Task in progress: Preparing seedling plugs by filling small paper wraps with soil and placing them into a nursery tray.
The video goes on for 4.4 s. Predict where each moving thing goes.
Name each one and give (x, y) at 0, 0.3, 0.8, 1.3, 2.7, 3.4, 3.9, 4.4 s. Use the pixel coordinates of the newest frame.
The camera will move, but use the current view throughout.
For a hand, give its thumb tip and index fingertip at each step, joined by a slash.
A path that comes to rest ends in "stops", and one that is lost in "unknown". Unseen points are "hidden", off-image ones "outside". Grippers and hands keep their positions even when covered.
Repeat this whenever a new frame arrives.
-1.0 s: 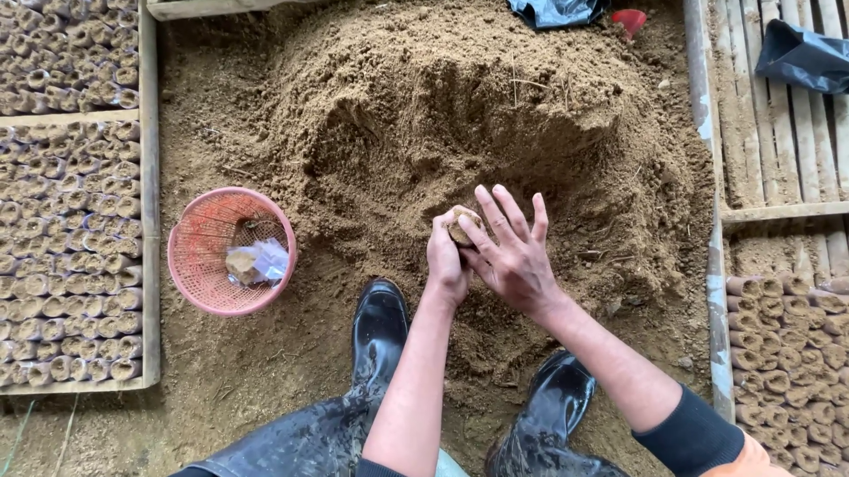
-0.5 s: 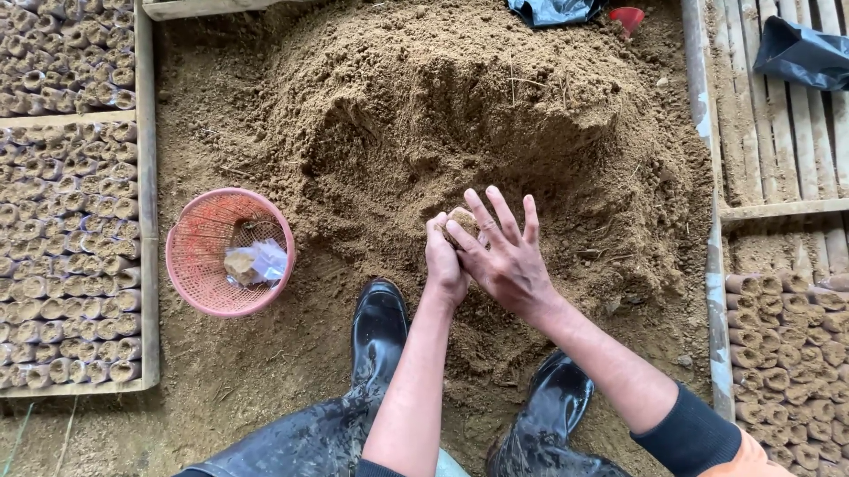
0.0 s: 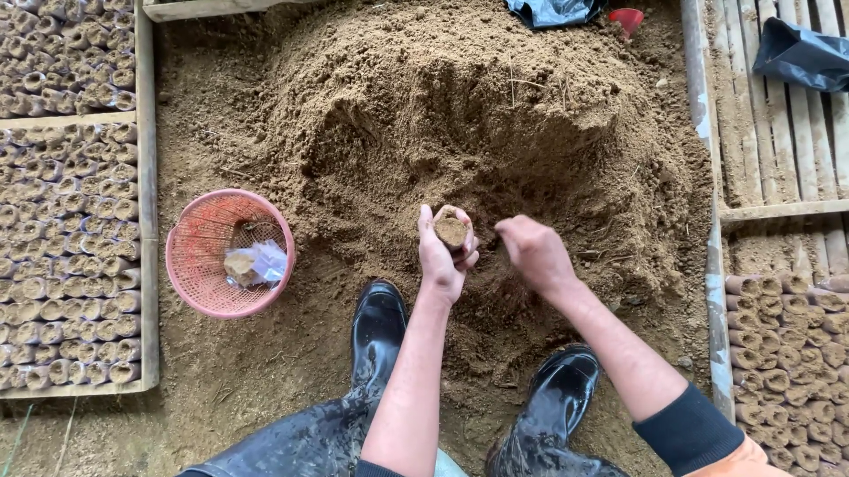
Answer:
small soil-filled seedling wrap: (451, 233) (449, 228) (461, 225) (461, 226) (459, 229) (456, 231) (500, 261) (555, 288)
left hand: (422, 201)/(465, 217) (427, 201)/(458, 215) (425, 201)/(467, 216) (439, 203)/(472, 218) (439, 214)/(473, 224) (435, 209)/(471, 195) (457, 208)/(502, 202) (523, 231)/(533, 243)
right hand: (503, 234)/(498, 232) (535, 192)/(511, 191) (491, 245)/(492, 195) (482, 251)/(450, 223) (485, 244)/(447, 228) (463, 259)/(447, 217) (508, 269)/(502, 219) (551, 301)/(549, 283)

